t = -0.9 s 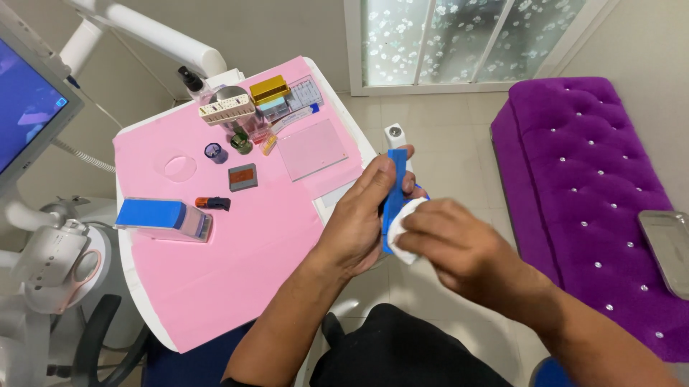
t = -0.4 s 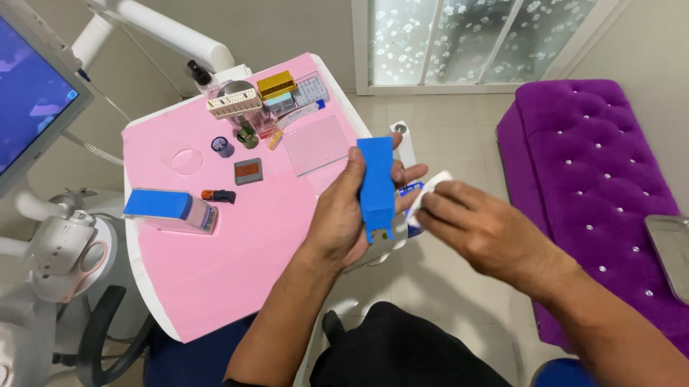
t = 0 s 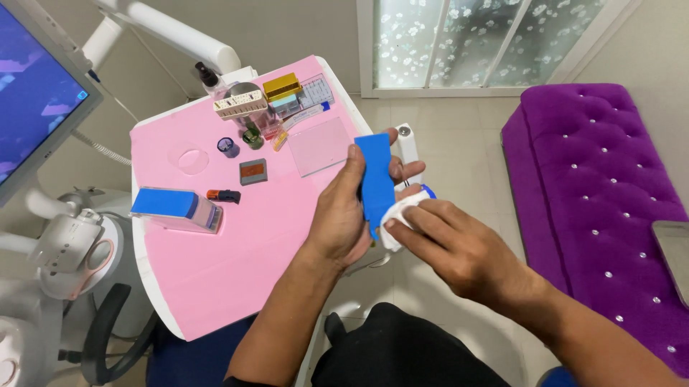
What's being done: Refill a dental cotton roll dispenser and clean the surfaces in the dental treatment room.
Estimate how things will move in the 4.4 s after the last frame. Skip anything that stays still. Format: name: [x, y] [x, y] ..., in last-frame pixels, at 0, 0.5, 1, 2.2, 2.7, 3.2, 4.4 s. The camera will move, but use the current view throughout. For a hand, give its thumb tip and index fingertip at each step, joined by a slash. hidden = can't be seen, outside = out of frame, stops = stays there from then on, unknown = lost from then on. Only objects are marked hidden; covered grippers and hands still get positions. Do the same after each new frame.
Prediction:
blue plastic dispenser part: [376, 184] [382, 179] [385, 176] [361, 184] [324, 198] [305, 196] [274, 235]
white cleaning wipe: [401, 217] [412, 208] [412, 202] [392, 208] [356, 217] [339, 202] [327, 219]
left hand: [349, 147]/[393, 135] [359, 142]/[404, 134] [363, 141]/[402, 132] [334, 152]/[374, 140] [289, 173]/[332, 149] [273, 177]/[314, 163] [256, 226]/[283, 230]
right hand: [423, 242]/[394, 221] [407, 224]/[404, 196] [406, 215]/[405, 195] [386, 224]/[385, 203] [358, 226]/[347, 208] [359, 233]/[328, 214] [334, 227]/[319, 209]

